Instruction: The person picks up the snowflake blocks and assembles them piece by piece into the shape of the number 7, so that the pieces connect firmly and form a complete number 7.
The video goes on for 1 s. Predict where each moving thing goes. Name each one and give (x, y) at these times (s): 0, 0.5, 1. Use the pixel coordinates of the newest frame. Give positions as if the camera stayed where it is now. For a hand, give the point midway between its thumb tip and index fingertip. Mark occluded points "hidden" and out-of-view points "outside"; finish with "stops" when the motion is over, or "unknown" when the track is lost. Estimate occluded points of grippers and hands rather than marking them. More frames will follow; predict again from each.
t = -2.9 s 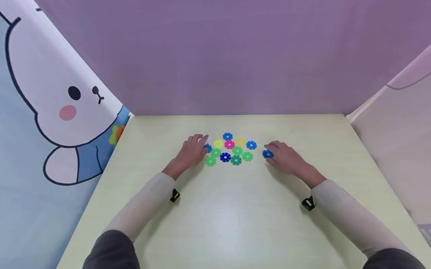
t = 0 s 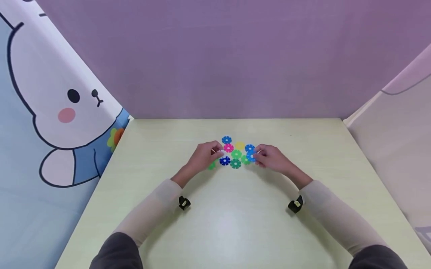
white snowflake block: (222, 153) (228, 156) (230, 156)
blue snowflake block: (251, 156) (242, 157) (238, 157)
left hand: (222, 153) (229, 155) (231, 156)
right hand: (252, 156) (243, 157) (239, 157)

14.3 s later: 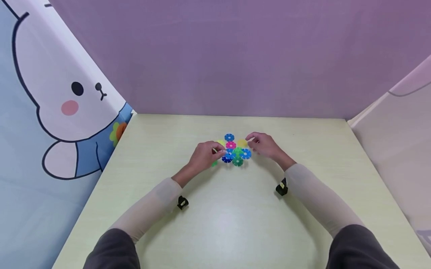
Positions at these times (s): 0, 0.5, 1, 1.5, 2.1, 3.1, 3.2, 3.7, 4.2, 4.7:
yellow snowflake block: (242, 143) (242, 143) (242, 144) (245, 144) (248, 144) (254, 150) stops
right hand: (246, 142) (242, 141) (241, 144) (246, 144) (249, 146) (254, 154) (254, 154) (253, 155) stops

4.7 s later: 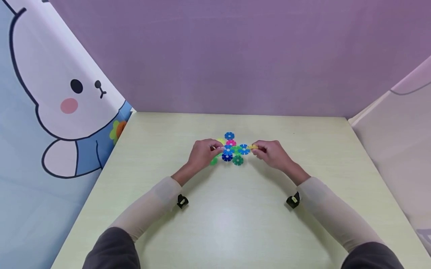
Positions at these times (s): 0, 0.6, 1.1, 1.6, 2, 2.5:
white snowflake block: (222, 148) (221, 150) (223, 161) (224, 172) (220, 178) (224, 185)
blue snowflake block: (228, 149) (227, 150) (230, 157) (230, 165) (226, 171) (226, 178)
light green snowflake block: (236, 149) (236, 149) (237, 153) (236, 158) (231, 165) (228, 170)
blue snowflake block: (244, 149) (244, 149) (245, 150) (242, 154) (236, 158) (230, 161)
yellow snowflake block: (253, 147) (252, 146) (251, 145) (246, 148) (240, 152) (233, 154)
left hand: (222, 150) (221, 150) (224, 155) (228, 157) (235, 150) (231, 151)
right hand: (251, 152) (251, 152) (252, 147) (247, 147) (240, 151) (236, 150)

